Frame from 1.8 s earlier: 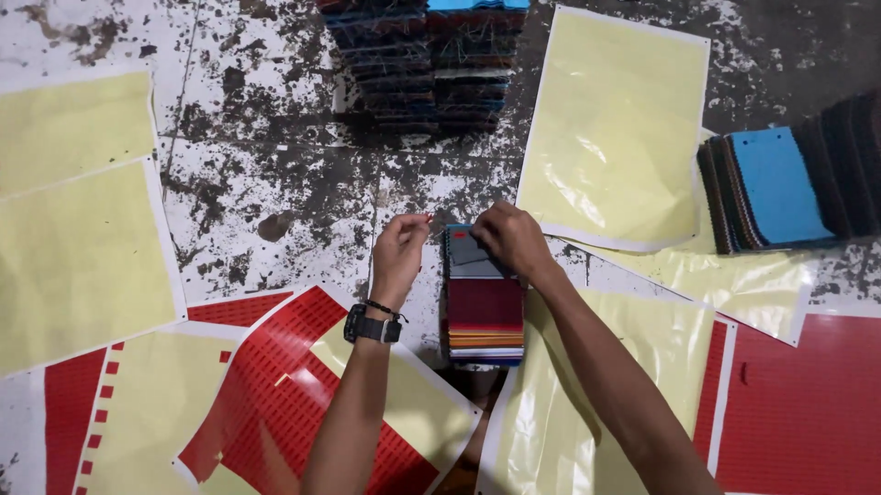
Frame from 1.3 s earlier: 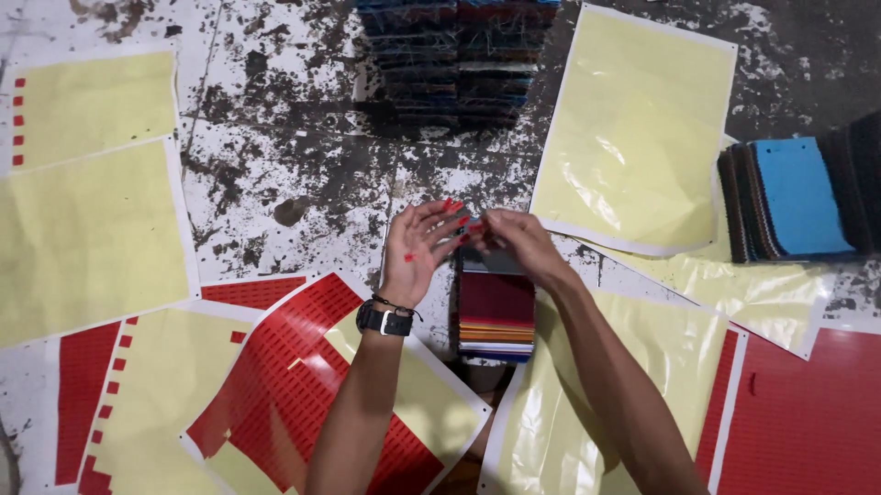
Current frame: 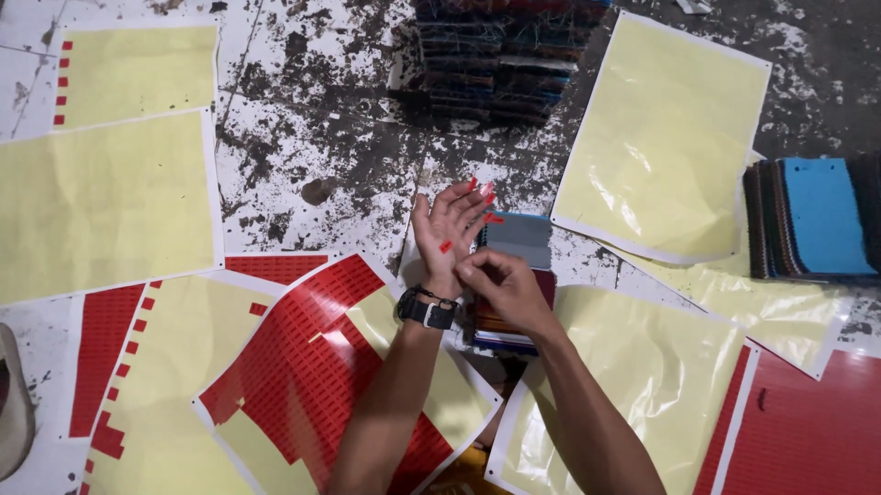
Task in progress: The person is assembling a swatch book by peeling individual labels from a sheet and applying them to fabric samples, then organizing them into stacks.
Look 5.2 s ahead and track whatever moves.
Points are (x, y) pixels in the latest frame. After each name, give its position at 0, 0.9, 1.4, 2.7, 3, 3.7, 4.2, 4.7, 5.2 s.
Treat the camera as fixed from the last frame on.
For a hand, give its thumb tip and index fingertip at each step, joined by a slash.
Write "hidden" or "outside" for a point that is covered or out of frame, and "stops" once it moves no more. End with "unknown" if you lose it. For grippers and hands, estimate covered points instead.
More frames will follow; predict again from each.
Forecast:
left hand: (416, 192)/(466, 180) (408, 198)/(455, 188) (410, 203)/(443, 199) (423, 203)/(448, 201) (438, 200)/(463, 205) (478, 193)/(500, 217) (465, 222)/(472, 222) (477, 229)/(484, 224) (460, 225)/(475, 211)
right hand: (461, 275)/(459, 276) (516, 242)/(518, 215) (513, 230)/(522, 236) (513, 257)/(514, 245) (508, 250)/(508, 247) (506, 226)/(502, 223) (504, 224)/(502, 226) (502, 229)/(502, 230) (517, 223)/(517, 224)

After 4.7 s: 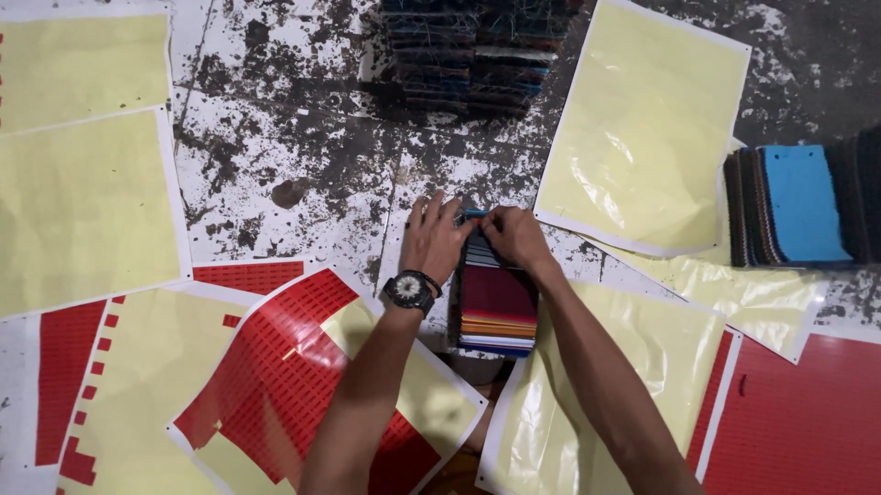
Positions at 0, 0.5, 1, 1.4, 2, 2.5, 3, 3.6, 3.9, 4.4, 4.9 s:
small red label: hidden hidden hidden hidden hidden hidden (446, 225) (451, 220) (466, 227) (469, 224) (475, 220)
left hand: (459, 230)/(466, 224) (441, 226)/(456, 211) (449, 229)/(463, 201) (450, 231)/(467, 208) (457, 224)/(469, 227) (455, 227)/(467, 226) (436, 212)/(445, 193) (439, 215)/(449, 199) (449, 212)/(459, 198) (456, 212)/(467, 197) (442, 229)/(456, 228)
right hand: (485, 228)/(485, 229) (500, 221)/(500, 223) (486, 235)/(481, 230) (485, 228)/(482, 228) (489, 226)/(491, 228) (495, 226)/(496, 214) (495, 239)/(489, 222) (490, 240)/(491, 232) (485, 234)/(479, 230) stops

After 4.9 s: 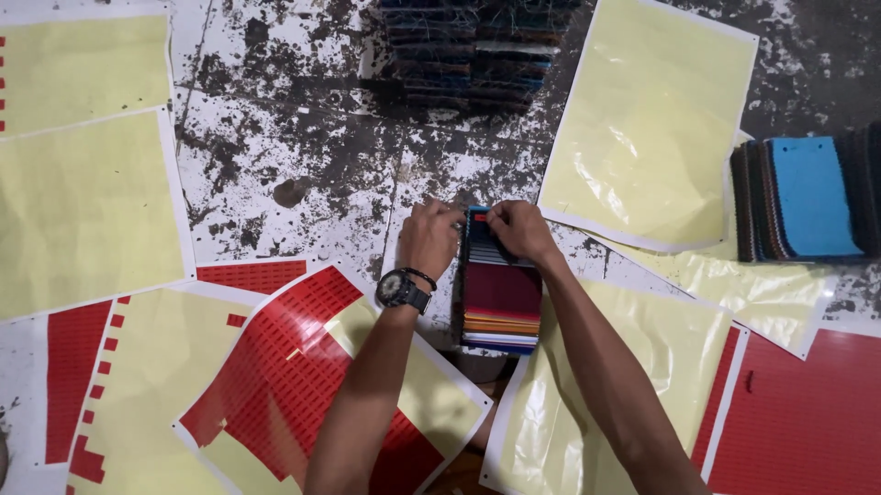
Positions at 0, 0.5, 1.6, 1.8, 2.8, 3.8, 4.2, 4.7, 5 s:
small red label: hidden hidden (458, 233) hidden hidden (485, 228) (482, 220) (479, 222) hidden
left hand: (446, 225)/(460, 224) (459, 223)/(472, 224) (461, 200)/(472, 183) (459, 200)/(472, 187) (461, 225)/(479, 224) (480, 186)/(495, 185) (447, 189)/(455, 182) (461, 227)/(471, 226) (464, 226)/(475, 226)

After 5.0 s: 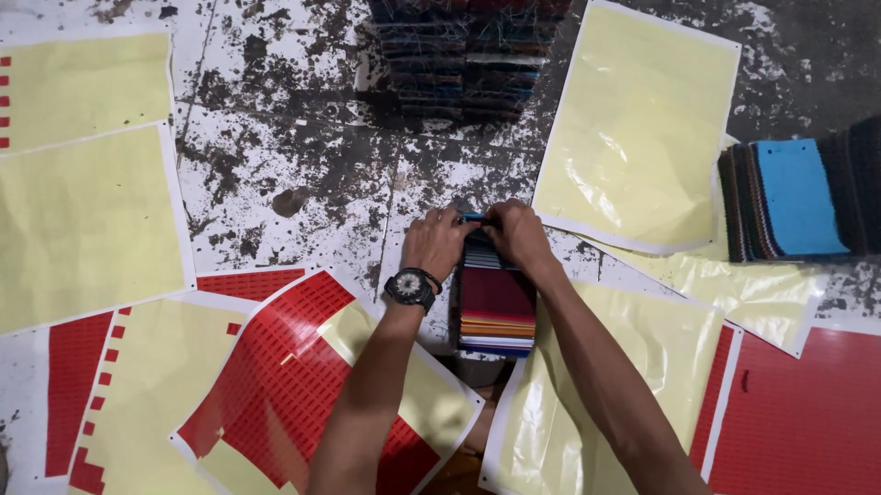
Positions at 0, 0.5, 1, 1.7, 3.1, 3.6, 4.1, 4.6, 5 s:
left hand: (458, 226)/(469, 226) (442, 219)/(452, 213) (467, 230)/(466, 225) (458, 182)/(478, 183) (442, 189)/(453, 188) (443, 183)/(455, 185) (459, 225)/(456, 210) (474, 225)/(460, 211) (464, 217)/(457, 195)
right hand: (488, 229)/(488, 221) (494, 234)/(493, 223) (502, 249)/(494, 242) (492, 235)/(486, 226) (471, 241)/(468, 237) (474, 245)/(472, 239) (477, 232)/(474, 227) (483, 233)/(484, 225) (504, 222)/(505, 217)

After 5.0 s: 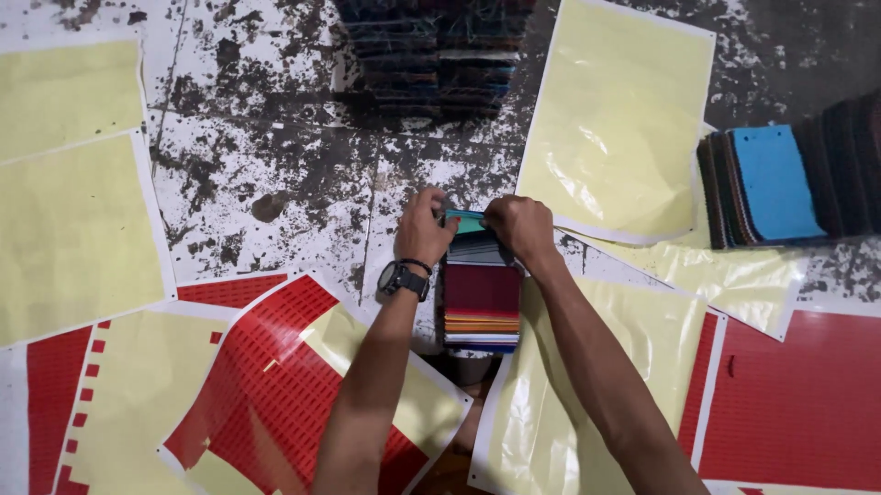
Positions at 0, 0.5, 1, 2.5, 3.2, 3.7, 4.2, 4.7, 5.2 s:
multicolored fabric swatch book with blue cover: (480, 281) (479, 274) (484, 274) (469, 286) (483, 292) (494, 276) (469, 247) (461, 251) (458, 257)
left hand: (449, 221)/(441, 199) (462, 219)/(463, 216) (454, 210)/(468, 193) (454, 295)/(467, 262) (469, 287)/(482, 255) (489, 286)/(484, 253) (452, 198)/(466, 177) (459, 207)/(470, 171) (452, 218)/(448, 166)
right hand: (490, 223)/(490, 218) (486, 225)/(494, 212) (492, 257)/(478, 224) (467, 304)/(461, 312) (480, 324)/(473, 321) (472, 301)/(481, 277) (495, 277)/(495, 261) (478, 221)/(514, 181) (469, 239)/(485, 215)

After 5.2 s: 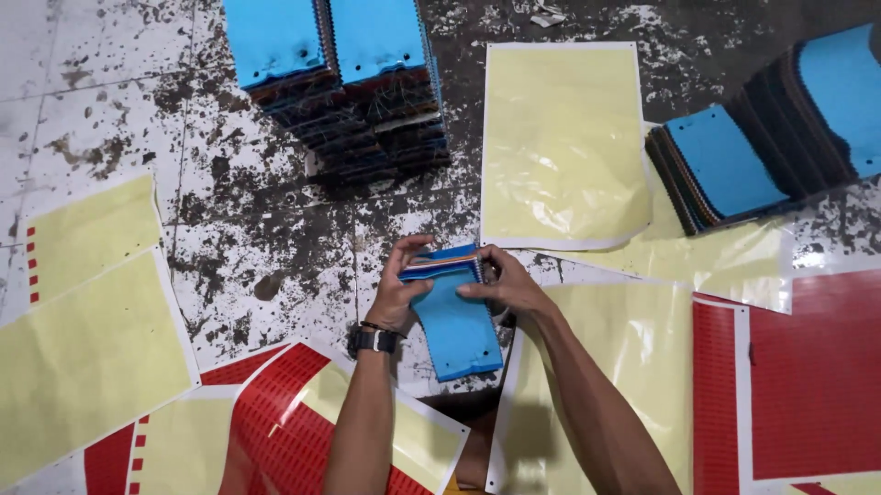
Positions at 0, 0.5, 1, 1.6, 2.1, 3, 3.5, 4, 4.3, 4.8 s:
multicolored fabric swatch book with blue cover: (453, 313) (451, 315) (462, 305) (480, 316) (471, 320) (467, 303) (456, 300) (469, 309) (491, 272) outside
left hand: (437, 280)/(422, 236) (437, 283)/(422, 246) (441, 323)/(411, 302) (462, 365)/(438, 344) (459, 367)/(433, 337) (450, 337)/(436, 338) (431, 312)/(425, 322) (456, 356)/(445, 344) (471, 333)/(443, 308) (397, 80)/(391, 79)
right hand: (458, 295)/(469, 268) (471, 263)/(470, 262) (469, 257)/(479, 252) (500, 285)/(500, 269) (487, 293)/(486, 276) (478, 257)/(476, 257) (508, 250)/(509, 320) (473, 272)/(466, 278) (519, 221)/(512, 221) outside

